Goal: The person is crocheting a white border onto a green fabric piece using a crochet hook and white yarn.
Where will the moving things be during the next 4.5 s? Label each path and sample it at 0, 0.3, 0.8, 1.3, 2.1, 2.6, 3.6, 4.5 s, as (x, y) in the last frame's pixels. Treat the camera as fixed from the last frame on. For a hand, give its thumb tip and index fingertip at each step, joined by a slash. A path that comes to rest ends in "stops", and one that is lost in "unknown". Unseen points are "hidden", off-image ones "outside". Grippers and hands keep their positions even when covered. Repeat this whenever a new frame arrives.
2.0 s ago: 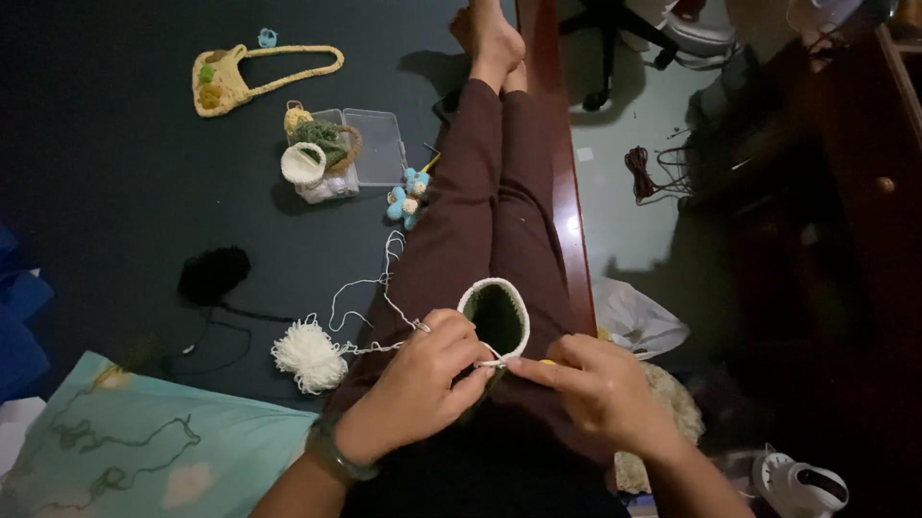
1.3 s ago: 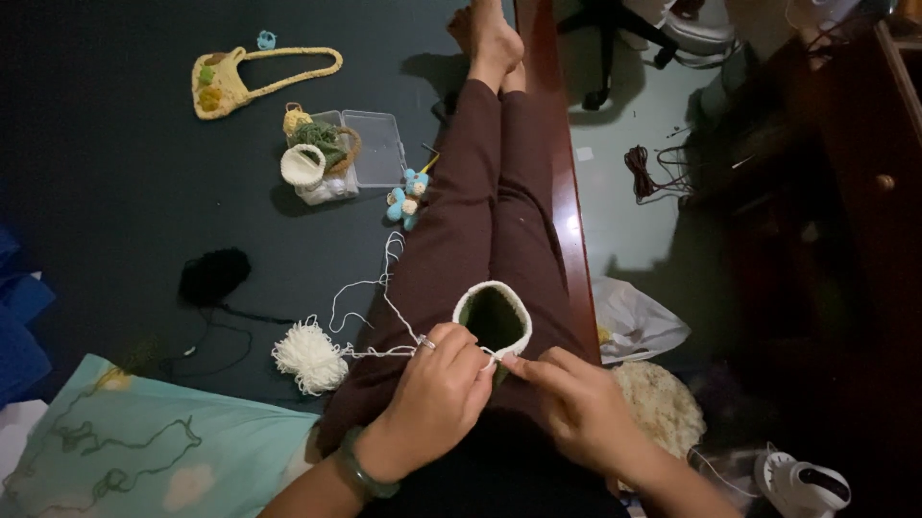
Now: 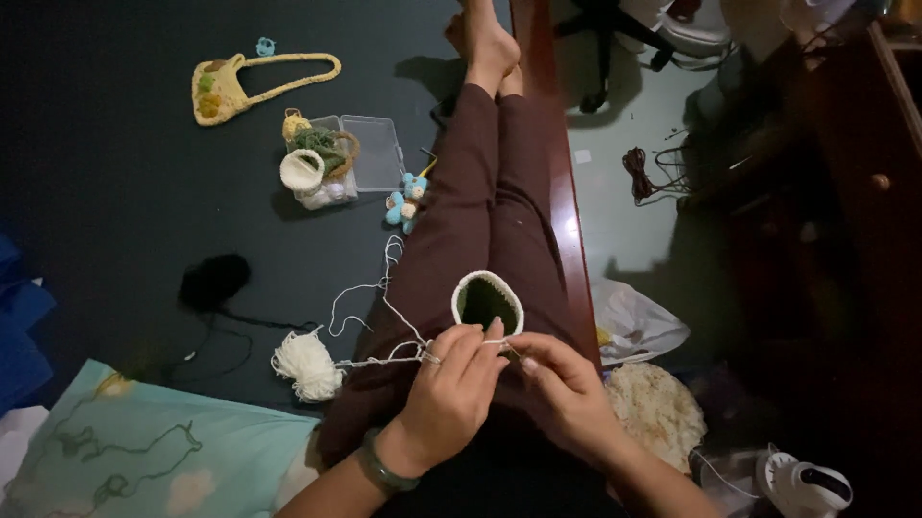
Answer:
left hand: (504, 358)/(503, 323) (500, 368)/(504, 348) (495, 367)/(505, 361) (488, 372)/(495, 360) (490, 368)/(486, 368) (492, 359)/(493, 348) (504, 363)/(503, 320) (500, 369)/(504, 364)
right hand: (529, 370)/(508, 343) (525, 366)/(513, 354) (564, 364)/(548, 353) (557, 383)/(514, 358) (552, 386)/(510, 358) (517, 371)/(506, 351) (526, 368)/(507, 343) (555, 378)/(539, 362)

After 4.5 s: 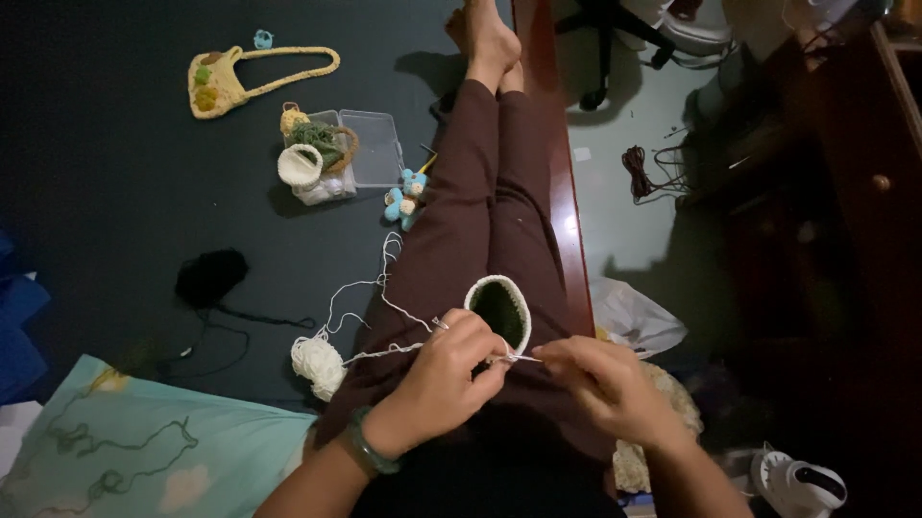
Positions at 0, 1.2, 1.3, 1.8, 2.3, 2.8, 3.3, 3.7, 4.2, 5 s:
green crochet pouch with white border: (496, 317) (486, 314) (486, 314) (477, 309) (483, 312) (476, 307) (490, 322) (490, 313) (483, 318) (460, 306)
yellow-handled crochet hook: (533, 360) (537, 358) (526, 355) (510, 348) (511, 354) (511, 353) (527, 359) (516, 354) (521, 357) (508, 356)
left hand: (502, 365)/(506, 360) (496, 365)/(493, 365) (499, 361)/(497, 359) (488, 354)/(490, 343) (495, 362)/(499, 355) (495, 356)/(499, 344) (494, 369)/(496, 364) (490, 362)/(495, 346) (484, 361)/(479, 357) (491, 352)/(493, 347)
right hand: (557, 375)/(541, 358) (553, 382)/(516, 353) (551, 383)/(518, 351) (539, 376)/(503, 342) (539, 378)/(502, 351) (519, 366)/(504, 349) (556, 366)/(540, 356) (544, 378)/(505, 349) (547, 378)/(504, 355) (516, 368)/(498, 341)

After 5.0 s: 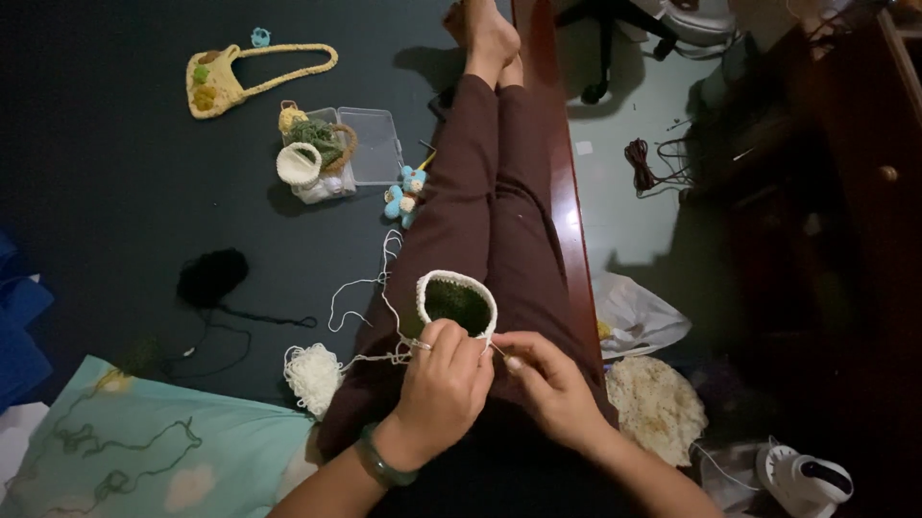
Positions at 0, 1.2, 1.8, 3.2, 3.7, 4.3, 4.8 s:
green crochet pouch with white border: (457, 308) (479, 304) (490, 321) (470, 309) (472, 305) stops
yellow-handled crochet hook: (506, 357) (514, 348) (529, 356) (516, 350) (504, 342) (505, 349) (521, 347)
left hand: (488, 354)/(490, 349) (501, 354)/(504, 318) (492, 367)/(496, 362) (484, 356)/(482, 354) (489, 351)/(488, 338) (487, 359)/(496, 341) (499, 353)/(498, 345)
right hand: (514, 368)/(496, 342) (519, 359)/(507, 334) (557, 364)/(542, 354) (541, 381)/(503, 347) (523, 365)/(499, 338) (542, 378)/(498, 348) (520, 358)/(510, 340)

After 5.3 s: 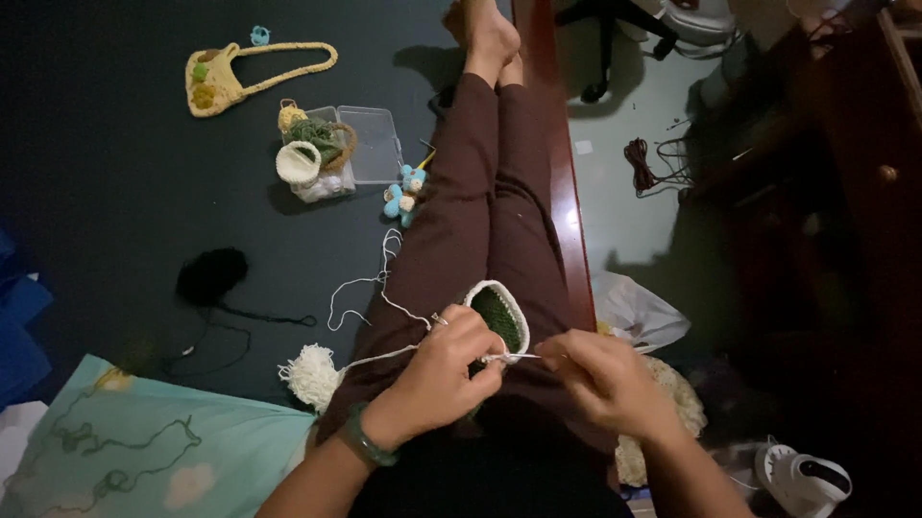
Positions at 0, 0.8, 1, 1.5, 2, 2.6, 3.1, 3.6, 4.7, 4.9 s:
green crochet pouch with white border: (496, 318) (485, 323) (480, 319) (449, 295) (477, 308) (479, 300) (487, 314) (487, 308) (474, 307) (473, 307)
yellow-handled crochet hook: (533, 355) (516, 343) (524, 346) (495, 340) (518, 342) (511, 343) (517, 346) (514, 350) (521, 341) (518, 340)
left hand: (495, 364)/(501, 359) (482, 354)/(476, 350) (482, 352)/(477, 348) (482, 332)/(482, 326) (486, 349)/(491, 344) (496, 349)/(494, 315) (483, 358)/(487, 351) (490, 356)/(487, 348) (484, 349)/(480, 348) (487, 347)/(485, 345)
right hand: (562, 374)/(543, 355) (538, 371)/(500, 345) (538, 368)/(500, 342) (504, 349)/(491, 322) (550, 371)/(508, 339) (518, 358)/(506, 333) (544, 356)/(529, 343) (528, 363)/(501, 339) (537, 369)/(501, 334) (537, 368)/(504, 335)

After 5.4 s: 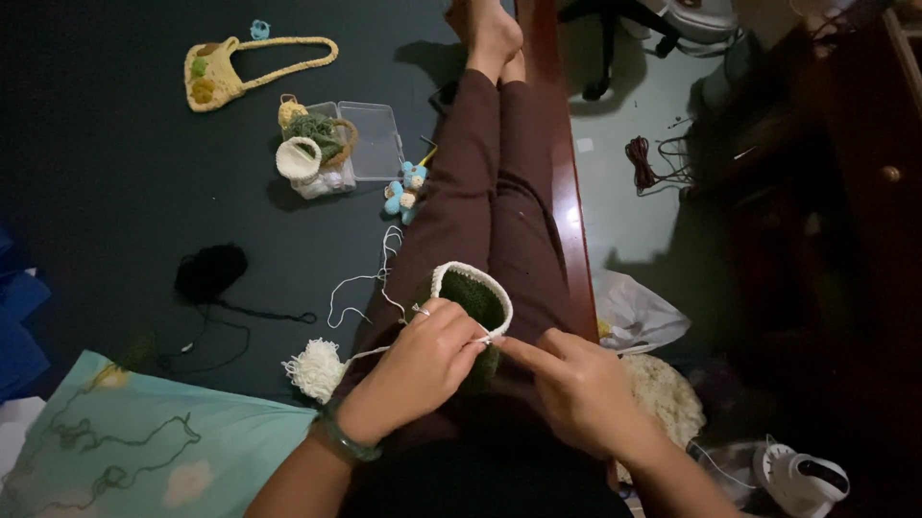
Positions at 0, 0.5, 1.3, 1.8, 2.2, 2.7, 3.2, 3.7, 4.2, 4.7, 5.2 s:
green crochet pouch with white border: (473, 307) (466, 303) (481, 320) (479, 305) (484, 314) (483, 314) (488, 320) (481, 317) (479, 312) (463, 301) (472, 306)
left hand: (480, 347)/(483, 342) (482, 343)/(480, 337) (489, 354)/(489, 350) (497, 345)/(493, 300) (503, 343)/(501, 325) (489, 350)/(489, 344) (489, 345)/(492, 341) (489, 338)/(486, 331) (481, 338)/(476, 334) (484, 334)/(482, 330) (478, 345)/(483, 332)
right hand: (538, 372)/(502, 341) (521, 364)/(495, 335) (537, 364)/(498, 333) (519, 345)/(504, 321) (524, 340)/(511, 332) (532, 338)/(526, 332) (543, 340)/(527, 332) (527, 342)/(500, 314) (545, 358)/(501, 335) (523, 374)/(500, 327) (523, 354)/(496, 329)

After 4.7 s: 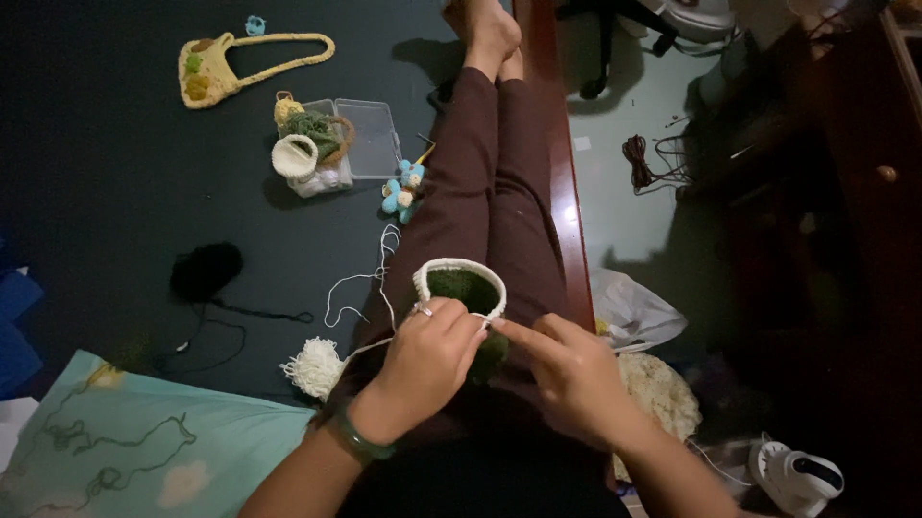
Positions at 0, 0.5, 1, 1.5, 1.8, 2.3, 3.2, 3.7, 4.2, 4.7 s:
left hand: (482, 333)/(480, 328) (476, 344)/(481, 330) (475, 347)/(484, 331) (487, 345)/(488, 334) (496, 349)/(488, 344) (487, 341)/(483, 341) (471, 342)/(471, 338) (474, 337)/(472, 335) (474, 342)/(473, 338) (478, 345)/(487, 311)
right hand: (521, 373)/(498, 326) (521, 352)/(495, 327) (535, 374)/(487, 339) (516, 352)/(503, 330) (536, 340)/(525, 335) (533, 357)/(496, 331) (521, 364)/(490, 336) (521, 362)/(489, 327) (519, 355)/(498, 328) (525, 368)/(488, 332)

